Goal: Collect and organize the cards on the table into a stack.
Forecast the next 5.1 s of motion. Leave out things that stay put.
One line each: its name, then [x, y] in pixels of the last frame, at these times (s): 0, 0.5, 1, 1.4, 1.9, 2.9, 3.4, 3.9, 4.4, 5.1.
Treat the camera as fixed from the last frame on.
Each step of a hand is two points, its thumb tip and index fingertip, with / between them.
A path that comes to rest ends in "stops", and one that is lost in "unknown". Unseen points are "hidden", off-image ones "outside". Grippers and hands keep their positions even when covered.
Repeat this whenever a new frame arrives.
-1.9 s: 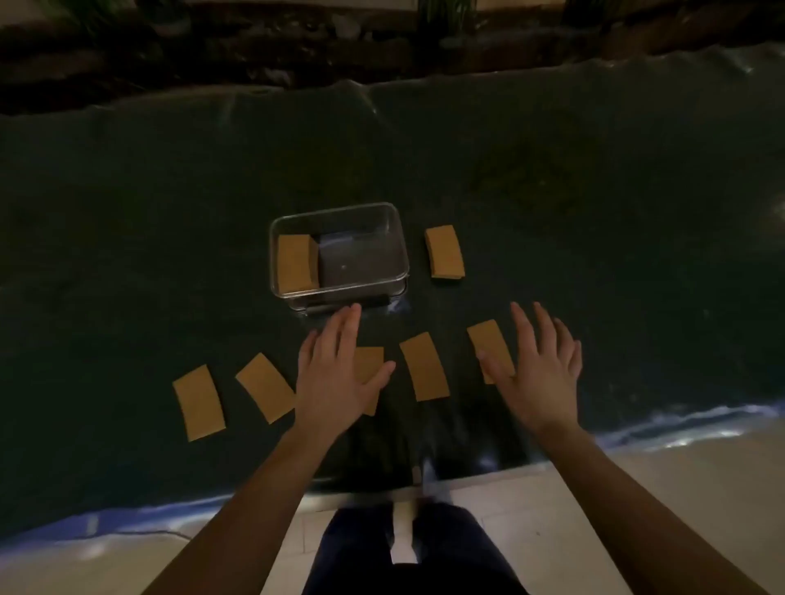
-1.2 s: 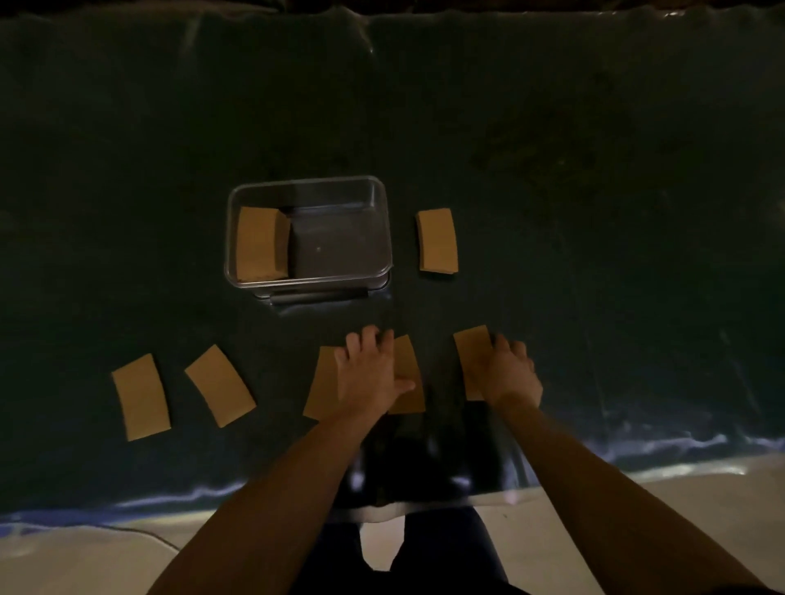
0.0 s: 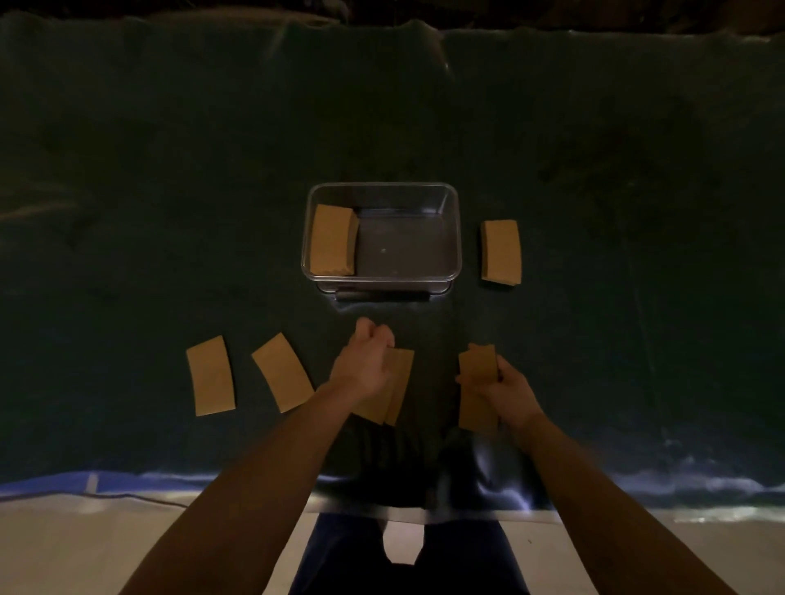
brown cardboard card: [211, 375] [211, 375] [211, 375] [211, 375] [211, 375] [210, 378] [209, 392] hidden hidden hidden
brown cardboard card: [283, 372] [283, 372] [283, 372] [283, 372] [283, 372] [289, 373] [221, 378] [216, 374] [324, 341] hidden
brown cardboard card: [400, 388] [417, 375] hidden hidden hidden hidden hidden hidden hidden hidden
brown cardboard card: [381, 389] [400, 387] hidden hidden hidden hidden hidden hidden hidden hidden
brown cardboard card: [477, 388] [436, 381] [404, 384] [397, 385] [376, 400] [391, 392] [350, 384] [348, 371] hidden hidden
left hand: [382, 369]/[390, 349] [394, 370]/[397, 348] [403, 349]/[402, 333] [412, 358]/[406, 331] [395, 367]/[394, 341] [286, 368]/[259, 345] [203, 372]/[188, 338] [208, 356]/[201, 341] [313, 325]/[311, 308] [346, 412]/[354, 278]
right hand: [461, 385]/[468, 350] [396, 361]/[393, 347] [381, 385]/[371, 376] [368, 384]/[382, 343] [341, 406]/[356, 356] [377, 378]/[367, 353] [335, 376]/[324, 349] [330, 363]/[322, 334] [304, 321]/[304, 323] [324, 345]/[325, 321]

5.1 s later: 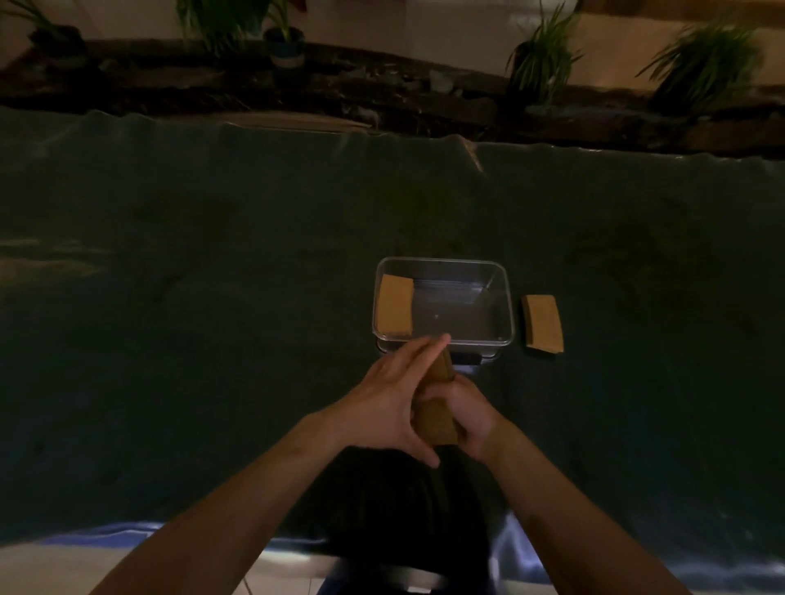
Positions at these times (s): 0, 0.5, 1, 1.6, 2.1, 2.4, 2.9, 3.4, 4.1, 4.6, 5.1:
left hand: [437, 460]/[446, 336] [441, 457]/[452, 344] [445, 364]/[433, 318] [471, 367]/[471, 342] [600, 369]/[587, 327] [668, 352]/[655, 322] [617, 304]/[609, 287] [576, 297]/[559, 302] [532, 314]/[530, 314] [532, 315]/[515, 317] [548, 315]/[534, 323]
right hand: [414, 396]/[408, 375] [407, 391]/[399, 369] [416, 405]/[420, 375] [442, 418]/[438, 387] [562, 410]/[544, 375] [629, 390]/[609, 363] [609, 346]/[612, 331] [585, 321]/[582, 319] [560, 320]/[559, 322] [556, 326]/[555, 320] [563, 328]/[555, 329]

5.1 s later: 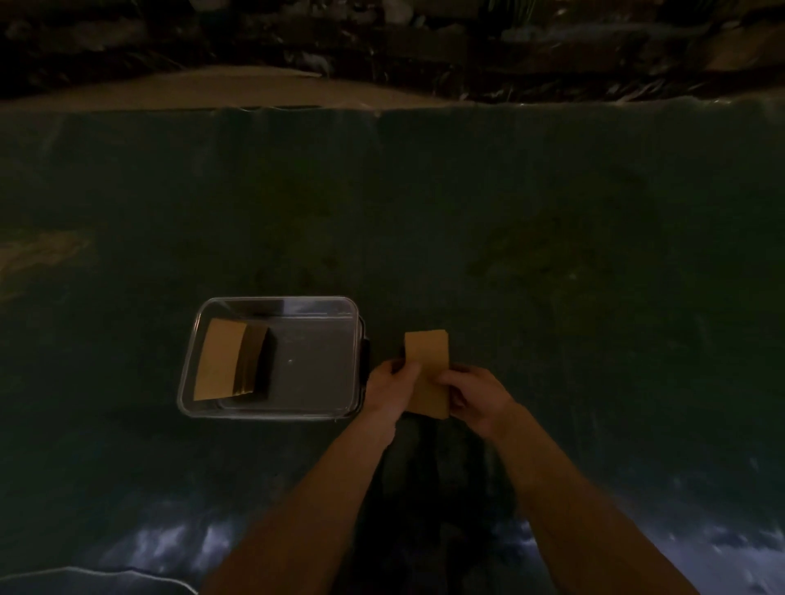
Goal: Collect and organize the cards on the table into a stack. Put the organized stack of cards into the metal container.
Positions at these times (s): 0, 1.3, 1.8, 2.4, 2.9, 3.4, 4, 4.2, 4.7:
stack of brown cardboard cards: [427, 373] [154, 519] [139, 525] [153, 519] [159, 515] [170, 521] stops
left hand: [414, 363]/[409, 365] [126, 509]/[129, 510] [65, 518]/[104, 477] [81, 517]/[123, 479] [138, 545]/[141, 513] [136, 553]/[127, 520] [128, 549]/[127, 515] [126, 547]/[123, 512] [129, 545]/[131, 506]
right hand: [432, 379]/[436, 371] [146, 555]/[154, 506] [148, 547]/[157, 507] [148, 547]/[161, 505] [149, 549]/[161, 501] [162, 558]/[188, 520] [160, 550]/[183, 521] [160, 548]/[176, 518] [162, 548]/[183, 510]

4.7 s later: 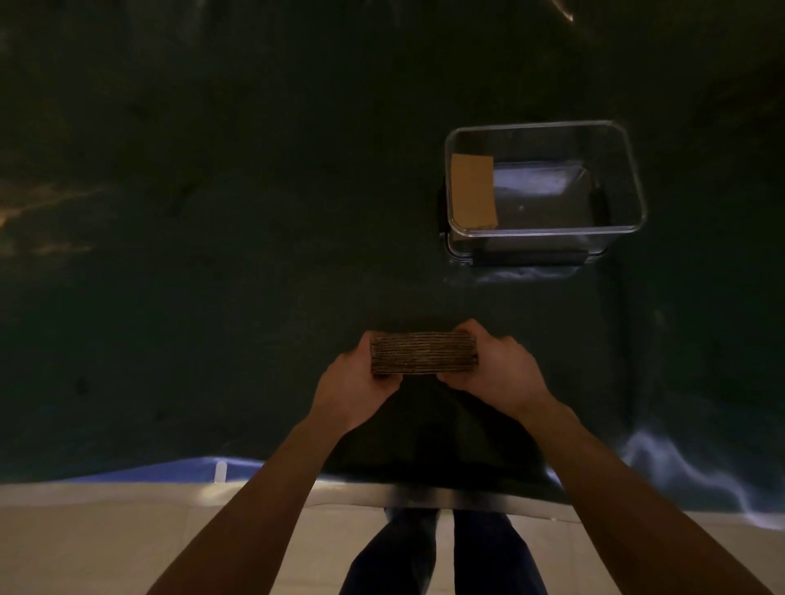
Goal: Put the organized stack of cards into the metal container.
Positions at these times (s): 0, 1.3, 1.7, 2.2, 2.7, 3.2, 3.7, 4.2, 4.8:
stack of brown cardboard cards: [423, 352] [408, 340] [378, 339] [382, 336] [396, 334] [392, 325] [438, 315] [617, 263] [759, 200]
left hand: [400, 371]/[389, 337] [405, 358]/[389, 314] [381, 370]/[375, 316] [388, 352]/[344, 281] [403, 362]/[376, 294] [407, 356]/[378, 289] [414, 266]/[432, 271] [591, 213]/[588, 233] [784, 180]/[725, 182]
right hand: [440, 370]/[451, 337] [403, 374]/[414, 292] [365, 368]/[381, 317] [363, 363]/[385, 316] [361, 359]/[383, 315] [360, 350]/[380, 311] [415, 323]/[423, 275] [620, 232]/[618, 204] [764, 155]/[737, 150]

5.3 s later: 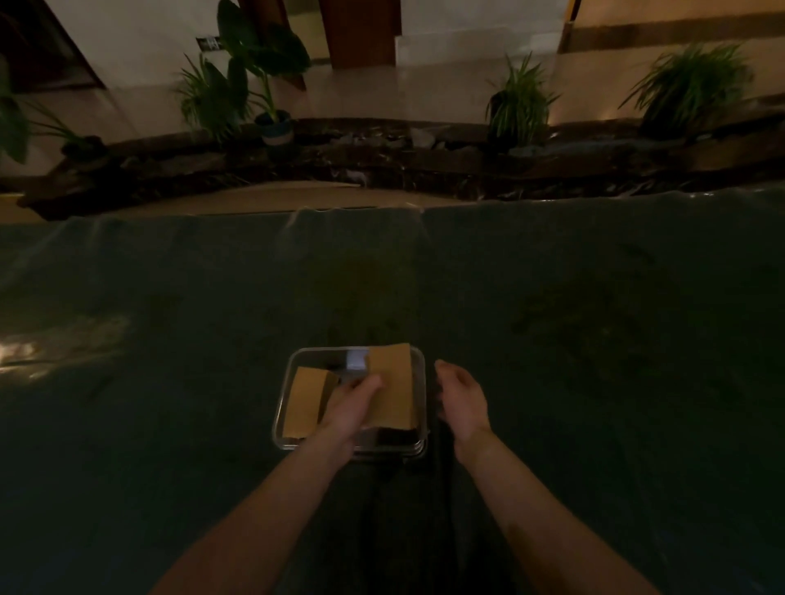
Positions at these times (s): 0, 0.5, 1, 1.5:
stack of brown cardboard cards: [390, 386] [402, 403] [408, 403] [408, 403]
left hand: [384, 378]/[374, 376] [396, 396]/[384, 387] [402, 394]/[400, 392] [400, 400]/[399, 401]
right hand: [437, 366]/[431, 370] [428, 380]/[420, 374] stops

